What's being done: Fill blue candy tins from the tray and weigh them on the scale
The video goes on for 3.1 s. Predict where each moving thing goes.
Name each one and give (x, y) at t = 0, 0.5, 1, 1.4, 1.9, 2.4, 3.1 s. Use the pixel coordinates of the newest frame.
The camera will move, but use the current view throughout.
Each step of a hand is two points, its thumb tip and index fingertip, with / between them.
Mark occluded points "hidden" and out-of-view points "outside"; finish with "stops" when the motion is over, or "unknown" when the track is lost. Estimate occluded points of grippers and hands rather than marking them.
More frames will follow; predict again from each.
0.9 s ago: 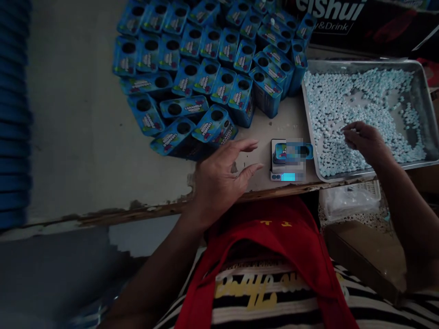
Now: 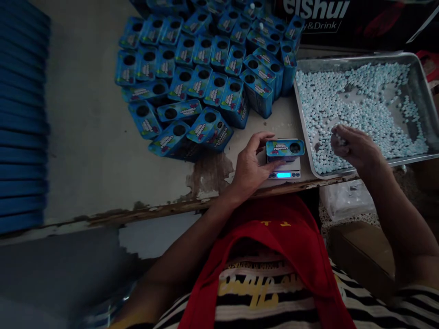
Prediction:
blue candy tin: (285, 149) (301, 130) (314, 113) (284, 149) stops
left hand: (289, 161)/(273, 136) (296, 133)/(303, 125) (307, 117)/(308, 105) (288, 157)/(275, 140) (237, 174)/(224, 152) (229, 175)/(226, 163) (245, 169)/(241, 154)
right hand: (331, 126)/(336, 133) (336, 106)/(329, 117) (325, 118)/(320, 121) (317, 128)/(316, 127) (294, 133)/(302, 136) (285, 139)/(295, 142) (325, 113)/(326, 119)

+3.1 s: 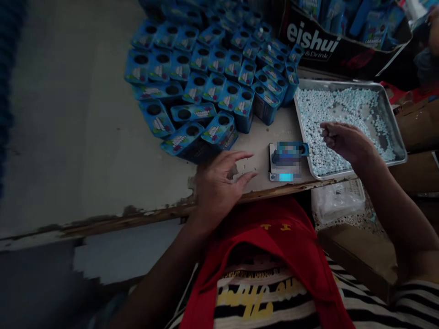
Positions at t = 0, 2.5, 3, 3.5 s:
blue candy tin: (291, 152) hidden outside hidden

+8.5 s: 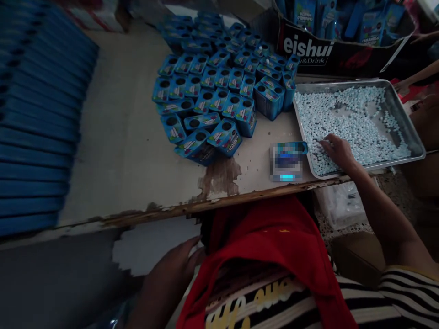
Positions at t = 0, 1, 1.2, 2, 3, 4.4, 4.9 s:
blue candy tin: (291, 152) (319, 128) (316, 124) (301, 114) (285, 147) (285, 147) (277, 148)
left hand: (206, 240)/(215, 235) (323, 115)/(329, 118) (314, 115)/(323, 116) (302, 125)/(294, 108) (243, 170)/(232, 150) (283, 135)/(283, 131) (280, 155)/(283, 140)
right hand: (319, 143)/(321, 145) (330, 119)/(321, 124) (325, 126)/(321, 127) (321, 131)/(318, 128) (330, 140)/(336, 135) (295, 134)/(294, 138) (293, 99)/(295, 106)

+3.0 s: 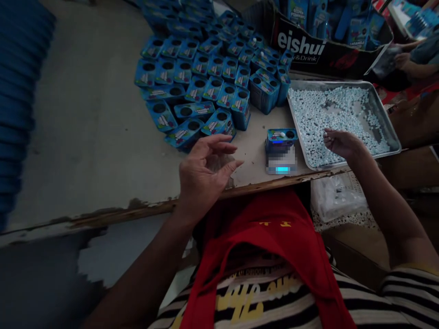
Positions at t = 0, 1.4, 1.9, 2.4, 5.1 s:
blue candy tin: (281, 138) (281, 138) (275, 140) outside (46, 206)
left hand: (242, 160)/(230, 138) (280, 126)/(280, 122) (277, 146)/(280, 131) unknown
right hand: (322, 135)/(328, 129) (294, 124)/(291, 128) (291, 91)/(292, 98) (255, 108)/(251, 105) (320, 151)/(315, 143)

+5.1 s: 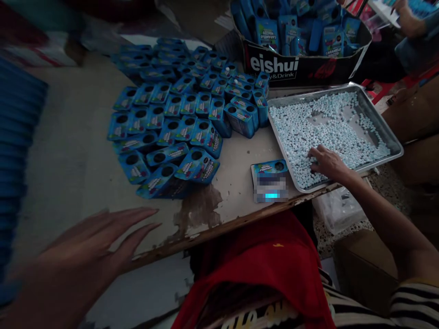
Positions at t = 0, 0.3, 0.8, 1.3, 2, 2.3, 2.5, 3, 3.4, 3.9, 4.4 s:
blue candy tin: (270, 172) (270, 172) (270, 172) (270, 172) (293, 152) (291, 150) (286, 147) (264, 169) (266, 169) (266, 169) (276, 164)
left hand: (148, 222)/(152, 214) (144, 234)/(155, 219) (215, 202)/(217, 188) (268, 184)/(248, 160) (280, 145)/(292, 142) (278, 146)/(288, 141) (279, 147)/(279, 139) (268, 182)/(246, 163) (223, 182)/(205, 169) (227, 183)/(216, 168) (279, 175)/(276, 154)
right hand: (313, 165)/(308, 156) (314, 143)/(320, 146) (313, 148)/(321, 148) (305, 139)/(312, 140) (300, 132)/(294, 145) (303, 136)/(301, 145) (302, 139)/(298, 143) (304, 145)/(302, 142) (310, 153)/(313, 152) (295, 143)/(300, 143) (307, 140)/(305, 139)

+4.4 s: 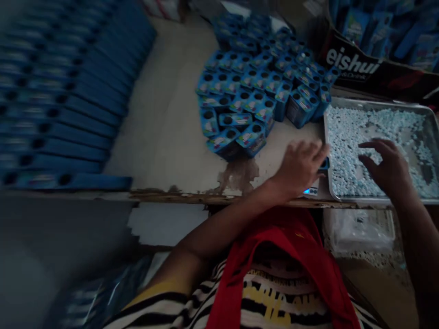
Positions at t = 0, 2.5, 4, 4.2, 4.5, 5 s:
blue candy tin: (321, 163) (144, 184) stops
left hand: (318, 174)/(324, 153) (276, 172)/(278, 155) (280, 172)/(280, 149) (279, 172)/(280, 154) (282, 176)/(280, 156) (288, 176)/(287, 155)
right hand: (360, 150)/(357, 149) (362, 160)/(365, 159) (343, 155)/(348, 156) unknown

